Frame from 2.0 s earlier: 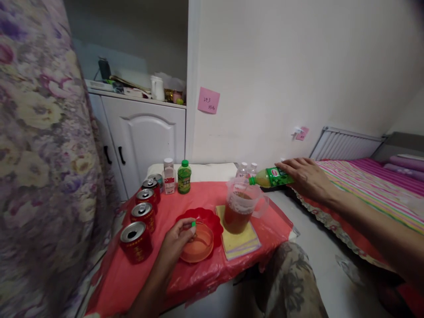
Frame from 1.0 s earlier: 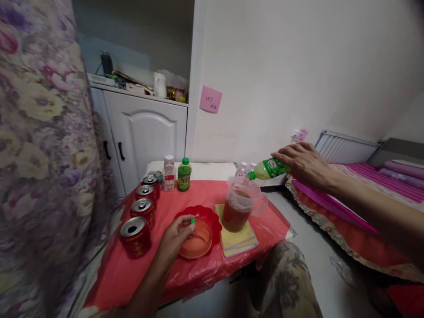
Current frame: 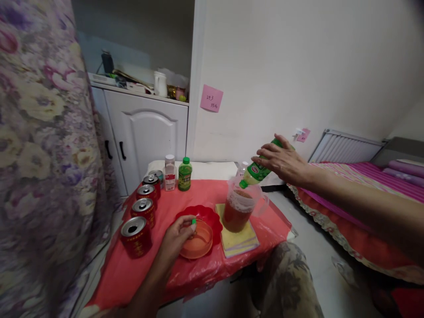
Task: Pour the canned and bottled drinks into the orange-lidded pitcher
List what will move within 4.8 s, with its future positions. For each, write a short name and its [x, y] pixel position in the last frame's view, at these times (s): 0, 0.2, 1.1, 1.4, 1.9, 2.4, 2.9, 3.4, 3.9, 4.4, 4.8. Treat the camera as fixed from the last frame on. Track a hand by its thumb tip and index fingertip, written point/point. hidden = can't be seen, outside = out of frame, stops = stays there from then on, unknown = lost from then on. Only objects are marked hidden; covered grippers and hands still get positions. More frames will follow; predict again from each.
green tea bottle: [260, 167] [259, 169] [265, 172] [265, 169] [269, 175] [255, 254] [234, 262] [236, 270] [243, 274] [239, 274] [240, 272]
green bottle cap: [194, 221] [194, 222] [198, 223] [196, 222] [198, 222] [202, 231] [214, 239] [219, 248] [229, 242] [229, 240] [229, 239]
left hand: [198, 223]/[195, 218] [198, 224]/[196, 219] [202, 226]/[200, 220] [201, 225]/[198, 221] [203, 223]/[200, 220] [205, 228]/[205, 226] [216, 240]/[215, 235] [229, 244]/[223, 255] [232, 243]/[235, 235] [233, 238]/[227, 227] [235, 240]/[224, 232]
right hand: [266, 163]/[253, 162] [264, 166]/[253, 164] [273, 167]/[259, 163] [273, 166]/[259, 162] [279, 169]/[266, 164] [264, 278]/[246, 236] [243, 291]/[231, 248] [243, 290]/[234, 254] [251, 297]/[235, 256] [246, 296]/[231, 254] [247, 294]/[233, 252]

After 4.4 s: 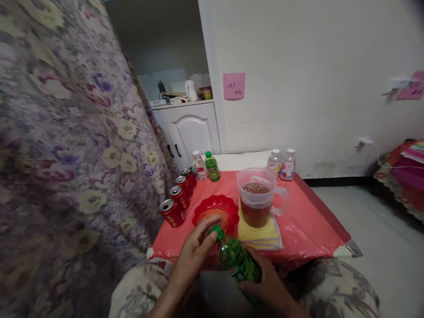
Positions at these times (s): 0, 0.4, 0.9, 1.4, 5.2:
green tea bottle: [240, 265] [239, 263] [239, 263] [240, 262] [196, 175]
green bottle cap: [217, 231] [218, 231] [219, 230] [222, 228] [191, 159]
left hand: [218, 231]/[221, 219] [220, 233]/[218, 223] [220, 233]/[220, 217] [222, 230]/[218, 213] [192, 215]/[193, 208]

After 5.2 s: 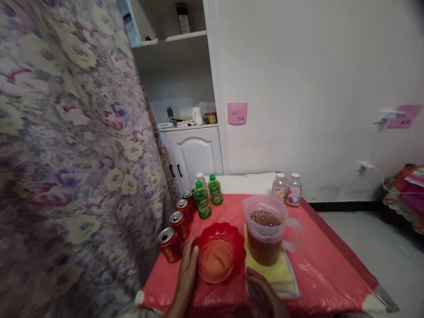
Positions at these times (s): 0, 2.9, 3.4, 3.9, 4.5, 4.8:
clear bottle with white and pink label: [293, 190] [292, 185] [302, 181] [341, 210] [311, 304] [289, 310]
white bottle cap: [295, 176] [292, 171] [306, 165] [360, 179] [303, 263] [277, 275]

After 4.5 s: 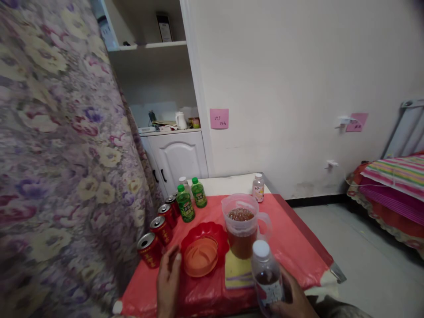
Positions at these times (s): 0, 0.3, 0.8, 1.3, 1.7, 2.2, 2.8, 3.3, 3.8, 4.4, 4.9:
clear bottle with white and pink label: [268, 283] [251, 291] [249, 300] [244, 302] [241, 298] [243, 298] [242, 297] [241, 298] [241, 296] [244, 296] [246, 293]
white bottle cap: [261, 249] [240, 261] [234, 276] [228, 276] [224, 275] [225, 275] [223, 275] [223, 276] [220, 274] [168, 263] [170, 268]
left hand: [181, 252]/[179, 245] [220, 266]/[223, 252] [235, 289]/[241, 263] [235, 282]/[237, 265] [229, 288]/[230, 261] [230, 289]/[231, 262] [232, 283]/[230, 265] [229, 285]/[227, 258] [231, 281]/[228, 265] [172, 263]/[169, 257] [171, 268]/[170, 262]
right hand: [276, 309]/[261, 262] outside/[245, 270] outside/[240, 276] outside/[235, 278] outside/[233, 277] outside/[234, 274] outside/[234, 274] outside/[233, 275] outside/[233, 277] outside/[237, 273] outside/[239, 273]

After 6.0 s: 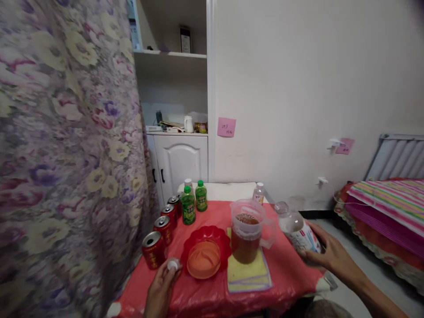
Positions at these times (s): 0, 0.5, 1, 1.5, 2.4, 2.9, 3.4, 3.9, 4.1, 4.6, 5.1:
clear bottle with white and pink label: [298, 232] [288, 215] [284, 209] [282, 206] [280, 205] [278, 205] [278, 204] [277, 204] [277, 203] [276, 201] [277, 198]
right hand: [300, 248]/[296, 222] [292, 231]/[289, 208] [292, 222]/[287, 200] [294, 219]/[286, 198] [293, 216]/[283, 197] [290, 213]/[282, 197] [290, 212]/[282, 196] [290, 212]/[282, 195] [289, 211]/[281, 194] [288, 209]/[280, 191] [289, 206]/[281, 189]

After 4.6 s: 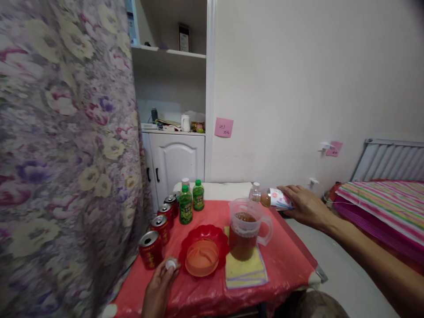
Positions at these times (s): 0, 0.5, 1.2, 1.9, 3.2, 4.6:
right hand: [284, 207]/[277, 190] [286, 204]/[278, 188] [287, 204]/[279, 187] [290, 203]/[280, 186] [293, 201]/[282, 186] [295, 199]/[284, 184]

